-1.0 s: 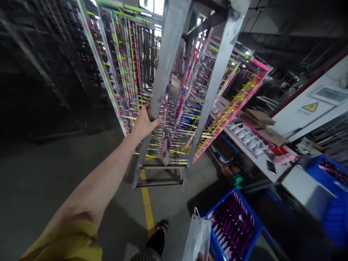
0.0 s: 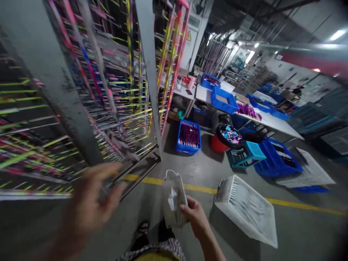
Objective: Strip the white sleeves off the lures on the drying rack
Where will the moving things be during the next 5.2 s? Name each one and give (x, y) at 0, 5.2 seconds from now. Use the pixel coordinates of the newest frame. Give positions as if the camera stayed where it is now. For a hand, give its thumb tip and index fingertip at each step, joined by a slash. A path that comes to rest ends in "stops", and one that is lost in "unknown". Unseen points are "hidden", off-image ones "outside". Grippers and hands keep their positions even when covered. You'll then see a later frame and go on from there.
right hand: (181, 208)/(176, 204) (178, 105)/(182, 91)

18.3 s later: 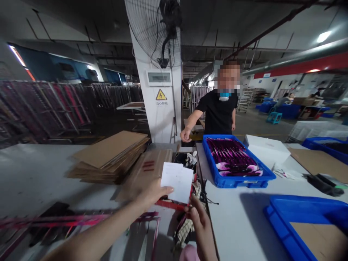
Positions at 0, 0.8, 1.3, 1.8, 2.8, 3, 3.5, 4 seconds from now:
white paper slip: (171, 178) (157, 196) (132, 231) outside hidden outside outside outside
white paper slip: (182, 185) (183, 202) (167, 234) outside outside outside outside outside
left hand: (176, 190)/(178, 182) (160, 207)/(165, 199) (129, 253)/(146, 225) outside unknown
right hand: (192, 210)/(190, 198) (184, 211)/(176, 217) (162, 252)/(157, 245) outside unknown

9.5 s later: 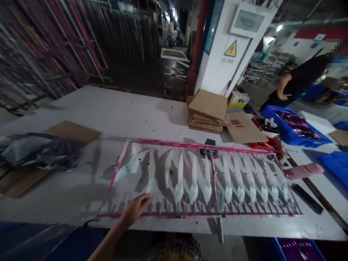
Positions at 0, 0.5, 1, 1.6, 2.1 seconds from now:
lure in a white sleeve: (169, 168) (169, 167) (148, 166) (149, 182) (152, 179)
left hand: (153, 203)/(152, 199) (171, 164)/(168, 161) (150, 169)/(150, 166) (155, 183)/(153, 180) (159, 178)/(156, 178)

